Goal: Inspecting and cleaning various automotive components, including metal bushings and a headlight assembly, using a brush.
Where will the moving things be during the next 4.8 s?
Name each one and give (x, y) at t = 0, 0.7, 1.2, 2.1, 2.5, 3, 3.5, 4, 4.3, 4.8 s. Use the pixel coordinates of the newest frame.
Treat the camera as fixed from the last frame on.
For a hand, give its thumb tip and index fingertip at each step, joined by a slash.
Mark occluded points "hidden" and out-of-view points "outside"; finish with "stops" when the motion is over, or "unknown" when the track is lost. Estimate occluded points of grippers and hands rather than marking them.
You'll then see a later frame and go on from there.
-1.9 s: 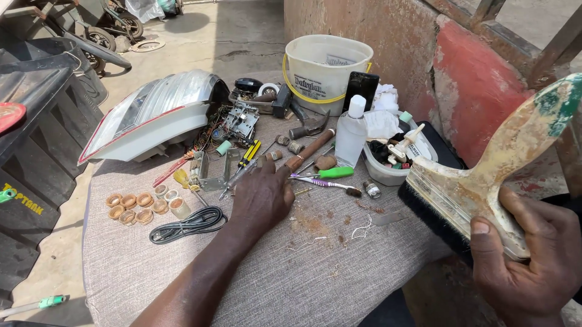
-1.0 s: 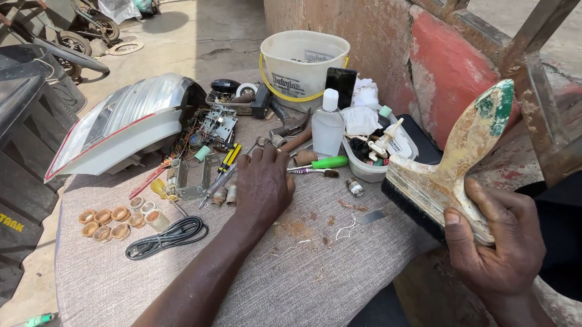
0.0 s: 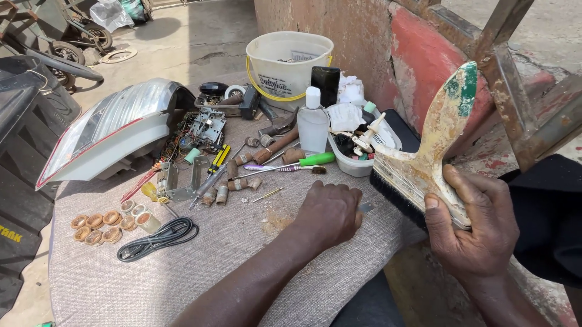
wide paintbrush: (426, 163) (374, 166) (322, 176) (313, 159) (309, 150) (312, 153) (236, 164) (251, 164) (227, 166) (239, 173)
thin brass rod: (267, 194) (267, 194) (267, 194) (267, 194) (267, 190) (222, 168) (164, 163) (175, 165) (172, 163) (176, 166)
left hand: (366, 214)/(352, 210) (250, 196)/(241, 204) (261, 192)/(263, 190) (250, 198)/(258, 189) (263, 197)/(260, 200) (222, 168)/(225, 174) (168, 163)/(173, 165) (175, 162)/(181, 166) stops
right hand: (433, 195)/(451, 171) (386, 198)/(393, 170) (336, 198)/(341, 173) (319, 176)/(322, 156) (310, 149)/(324, 144) (305, 121)/(313, 113) (218, 140)/(236, 130) (222, 125)/(239, 124) (203, 124)/(223, 124) (220, 135)/(234, 134)

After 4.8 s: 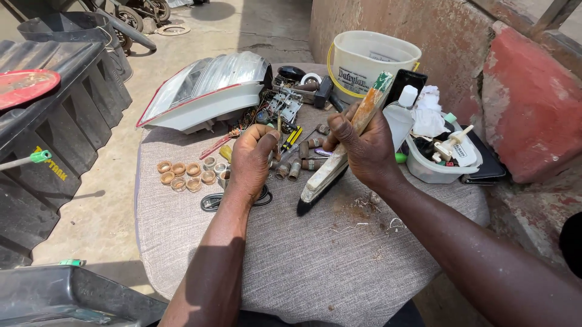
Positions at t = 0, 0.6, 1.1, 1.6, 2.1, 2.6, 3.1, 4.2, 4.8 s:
wide paintbrush: (342, 153) (351, 175) (403, 193) (432, 169) (469, 176) (479, 206) (363, 211) (363, 186) (406, 166)
thin brass rod: (278, 134) (280, 134) (283, 133) (290, 136) (293, 135) (288, 129) (246, 116) stops
left hand: (276, 132)/(277, 136) (278, 133)/(278, 137) (278, 134)/(278, 139) (282, 137)/(282, 143) (285, 139)/(285, 144) (279, 135)/(281, 140) (246, 124)/(246, 128) stops
right hand: (337, 113)/(345, 115) (330, 135)/(340, 141) (385, 151)/(393, 160) (433, 132)/(448, 137) (467, 136)/(475, 158) (443, 159)/(464, 184) (298, 183)/(318, 178) (332, 169)/(346, 170) (402, 120)/(403, 130)

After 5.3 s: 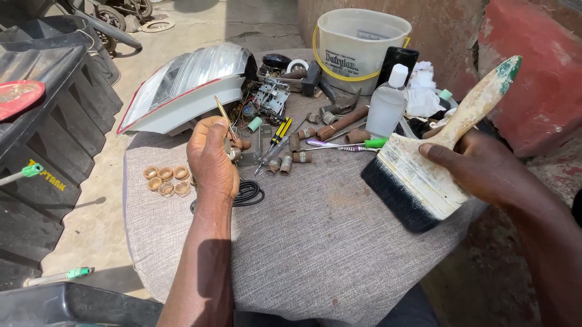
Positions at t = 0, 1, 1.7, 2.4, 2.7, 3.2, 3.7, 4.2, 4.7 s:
wide paintbrush: (435, 159) (415, 185) (332, 253) (493, 188) (405, 193) (377, 199) (291, 239) (288, 271) (443, 209)
thin brass rod: (225, 116) (180, 115) (173, 97) (212, 104) (196, 104) (182, 116) (193, 106) (212, 105) (276, 149)
left hand: (221, 122)/(224, 123) (180, 119)/(184, 126) (172, 109)/(176, 117) (219, 114)/(219, 123) (202, 113)/(200, 116) (181, 118)/(181, 119) (195, 115)/(195, 119) (212, 113)/(213, 119) (301, 134)/(299, 143)
right hand: (426, 141)/(428, 142) (405, 171)/(416, 199) (343, 236)/(342, 246) (481, 182)/(494, 182) (404, 182)/(410, 188) (374, 193)/(382, 193) (303, 230)/(311, 229) (301, 250)/(302, 251) (454, 190)/(448, 198)

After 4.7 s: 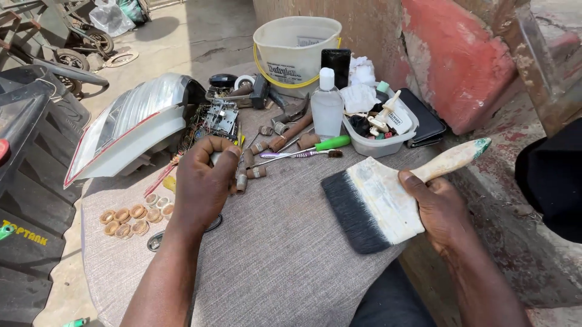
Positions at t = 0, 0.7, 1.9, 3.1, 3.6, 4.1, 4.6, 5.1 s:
wide paintbrush: (396, 193) (258, 90) (325, 110) (17, 289) outside outside hidden hidden
thin brass rod: (217, 166) (297, 197) (298, 203) stops
left hand: (236, 149)/(237, 157) (288, 204)/(284, 208) (282, 190)/(279, 188) outside outside outside (231, 199)/(234, 180) (233, 150)/(242, 145)
right hand: (401, 173)/(400, 180) (250, 73)/(268, 61) (315, 116)/(330, 97) (308, 161)/(305, 159) unknown

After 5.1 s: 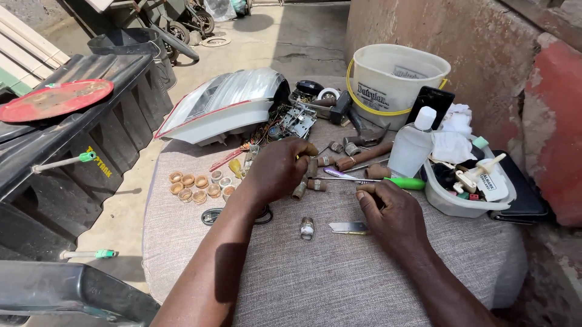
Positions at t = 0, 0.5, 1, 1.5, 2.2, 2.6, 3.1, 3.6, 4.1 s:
long rusty pipe: (364, 156) (364, 156) (364, 156) (364, 156) (364, 156) (364, 156) (364, 156) (364, 156) (348, 156)
grey threaded pipe nipple: (299, 190) (299, 190) (296, 188) (322, 156) (324, 148) (328, 150) (314, 155) (313, 146) (332, 189)
left hand: (306, 157)/(315, 155) (291, 147)/(300, 140) (285, 138)/(294, 129) (311, 145)/(315, 145) (316, 148)/(318, 139) (321, 153)/(322, 140) (308, 142)/(308, 142) (302, 131)/(308, 136) (333, 178)/(336, 178)
right hand: (360, 192)/(356, 187) (349, 180)/(346, 176) (305, 194)/(300, 184) (318, 160)/(323, 151) (329, 149)/(331, 140) (334, 152)/(335, 144) (388, 114)/(370, 120) (419, 113)/(397, 117) (354, 143)/(348, 135)

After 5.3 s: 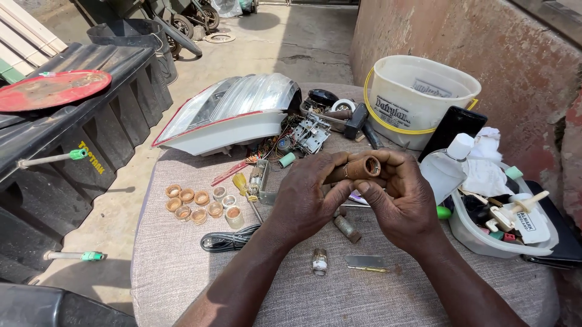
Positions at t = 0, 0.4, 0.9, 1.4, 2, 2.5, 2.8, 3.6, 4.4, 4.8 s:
long rusty pipe: (346, 171) (349, 169) (331, 167) (314, 173) (310, 176) (306, 168) (307, 165) (306, 166) (295, 180) (293, 183)
grey threaded pipe nipple: (346, 228) (346, 228) (346, 228) (346, 228) (346, 228) (346, 228) (346, 228) (345, 226) (365, 174) (355, 181)
left hand: (353, 179)/(352, 155) (351, 177)/(349, 157) (337, 175)/(341, 153) (339, 183)/(345, 164) (336, 187)/(341, 173) (325, 174)/(328, 156) (324, 169)/(323, 150) (322, 168)/(322, 142) (328, 186)/(316, 177) (329, 192)/(315, 182)
right hand: (364, 182)/(370, 155) (367, 179)/(375, 153) (376, 168)/(370, 157) (370, 174)/(365, 177) (364, 176)/(364, 184) (383, 169)/(375, 180) (364, 180)/(357, 178) (344, 244)/(352, 226) (361, 185)/(363, 167) (356, 191)/(358, 172)

